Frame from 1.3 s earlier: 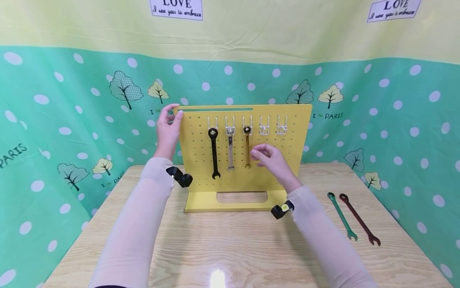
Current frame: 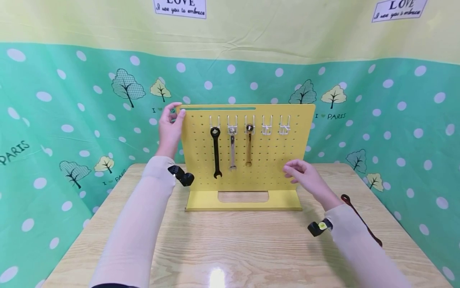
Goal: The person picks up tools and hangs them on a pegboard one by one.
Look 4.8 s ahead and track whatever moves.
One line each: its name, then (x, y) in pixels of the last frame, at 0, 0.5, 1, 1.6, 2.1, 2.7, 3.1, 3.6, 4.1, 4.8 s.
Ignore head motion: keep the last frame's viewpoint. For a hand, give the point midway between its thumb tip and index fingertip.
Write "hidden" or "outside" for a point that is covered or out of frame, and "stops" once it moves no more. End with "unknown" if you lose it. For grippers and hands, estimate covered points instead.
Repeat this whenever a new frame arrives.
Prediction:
right hand: (283, 168) (308, 182) (326, 193) (337, 201) (340, 206) stops

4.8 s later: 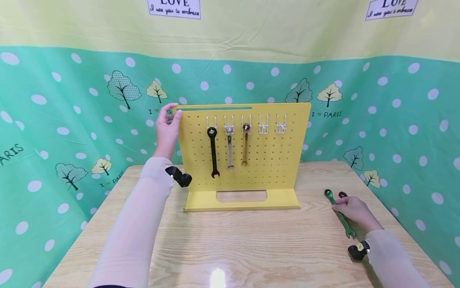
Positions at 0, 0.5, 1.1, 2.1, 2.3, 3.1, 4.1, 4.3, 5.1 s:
green wrench: (339, 214) (337, 210) (331, 200) (313, 187) (306, 183) (283, 167) (269, 155) (268, 155) (264, 150)
right hand: (336, 206) (333, 201) (327, 191) (307, 178) (301, 175) (279, 159) (264, 146) (264, 146) (261, 144)

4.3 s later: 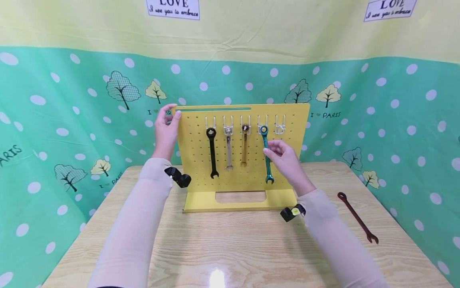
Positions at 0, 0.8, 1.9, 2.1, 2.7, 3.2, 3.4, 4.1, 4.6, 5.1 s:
green wrench: (267, 155) (263, 150) (260, 148) stops
right hand: (263, 147) (260, 145) (261, 144) (263, 145) (271, 149) (288, 160) (297, 167) (332, 186) (348, 196) (353, 204)

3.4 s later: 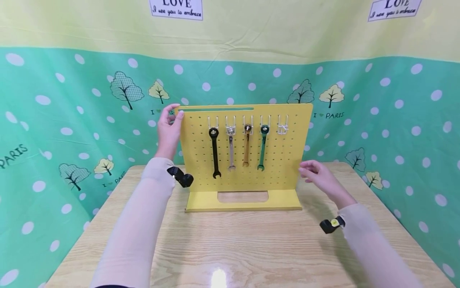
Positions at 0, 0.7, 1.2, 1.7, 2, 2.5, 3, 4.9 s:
right hand: (299, 168) (335, 187) (351, 197) (356, 205) (355, 210) (353, 212) (354, 210) (353, 204)

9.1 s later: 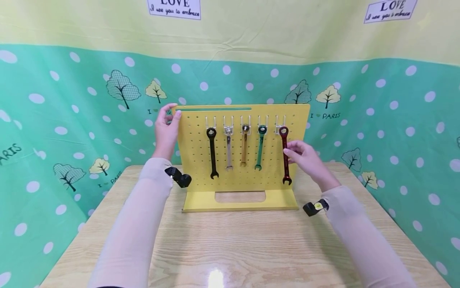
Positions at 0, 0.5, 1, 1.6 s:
dark red wrench: (285, 156) (282, 151) (278, 149) (278, 150)

